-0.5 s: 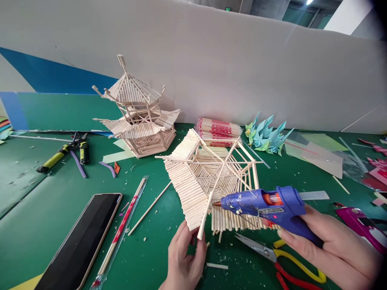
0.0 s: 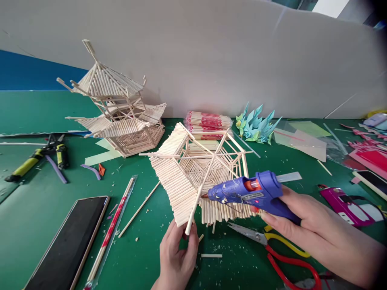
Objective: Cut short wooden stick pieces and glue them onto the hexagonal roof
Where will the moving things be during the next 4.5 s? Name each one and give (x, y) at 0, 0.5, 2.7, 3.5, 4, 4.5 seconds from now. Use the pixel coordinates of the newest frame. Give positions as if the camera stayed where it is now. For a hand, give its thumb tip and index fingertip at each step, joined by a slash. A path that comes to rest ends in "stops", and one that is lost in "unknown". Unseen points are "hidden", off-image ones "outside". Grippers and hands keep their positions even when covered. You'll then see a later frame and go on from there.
blue hot glue gun: (254, 192) (253, 193) (252, 194) (253, 193) (255, 207) (257, 211)
right hand: (264, 215)/(250, 189) (267, 220)/(250, 197) (264, 220)/(249, 192) (268, 223)/(252, 190) (269, 230)/(252, 201) (271, 233)/(253, 203)

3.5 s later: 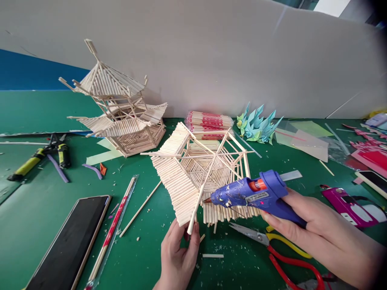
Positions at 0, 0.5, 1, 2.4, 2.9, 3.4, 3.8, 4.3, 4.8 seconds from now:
blue hot glue gun: (256, 193) (259, 206) (259, 210) hidden (304, 184) (292, 197) stops
short wooden stick piece: hidden hidden hidden hidden (196, 229) (201, 238) (197, 229) (198, 216) (201, 214)
left hand: (196, 227)/(199, 228) (194, 228)/(198, 230) (192, 222)/(193, 222) (192, 223)/(193, 233) (200, 230)/(199, 240) (203, 236)/(202, 247) (202, 231)/(198, 242) (199, 219)/(197, 227) (204, 215)/(199, 224)
right hand: (271, 222)/(254, 190) (272, 230)/(255, 200) (274, 233)/(256, 203) unknown

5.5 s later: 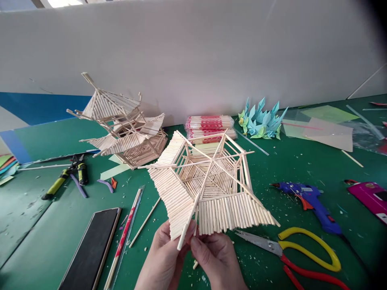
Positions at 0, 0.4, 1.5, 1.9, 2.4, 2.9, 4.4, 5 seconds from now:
left hand: (198, 222)/(196, 220) (200, 222)/(197, 212) (199, 220)/(195, 218) (199, 220)/(194, 219) (200, 220)/(196, 217) (198, 225)/(196, 216) (201, 254)/(202, 261) (194, 241)/(197, 244)
right hand: (193, 239)/(188, 245) (193, 238)/(189, 230) (198, 239)/(197, 247) (199, 239)/(196, 248) (197, 240)/(194, 240) (198, 239)/(194, 239) (251, 261)/(252, 272) (230, 268)/(217, 272)

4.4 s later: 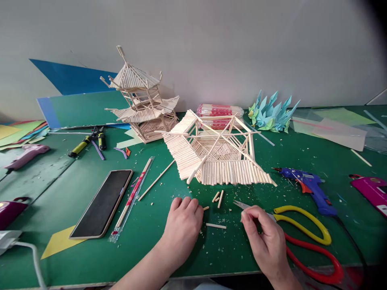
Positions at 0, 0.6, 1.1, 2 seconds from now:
short wooden stick piece: (216, 226) (209, 227) (207, 217) (191, 190)
left hand: (199, 211)/(199, 219) (194, 201)/(196, 206) (192, 199)/(195, 200) (195, 202)/(192, 214)
right hand: (244, 216)/(244, 225) (224, 226)/(212, 227) (213, 219)/(211, 224) (205, 209)/(202, 207)

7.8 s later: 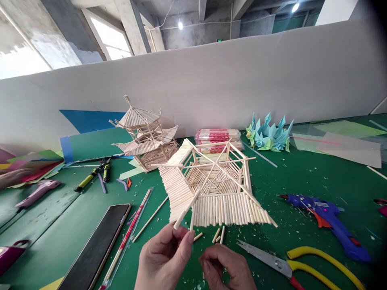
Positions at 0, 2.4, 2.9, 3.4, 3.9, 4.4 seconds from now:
left hand: (194, 233)/(191, 246) (198, 221)/(196, 235) (198, 219)/(194, 234) (197, 220)/(194, 233) (201, 220)/(198, 241) (194, 217)/(193, 240)

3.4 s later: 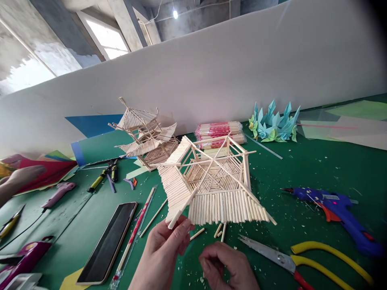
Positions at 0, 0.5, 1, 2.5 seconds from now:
left hand: (192, 219)/(191, 232) (196, 220)/(193, 240) (189, 217)/(189, 238) (192, 219)/(189, 239)
right hand: (202, 262)/(199, 269) (188, 230)/(185, 251) (186, 227)/(186, 251) (188, 228)/(185, 241)

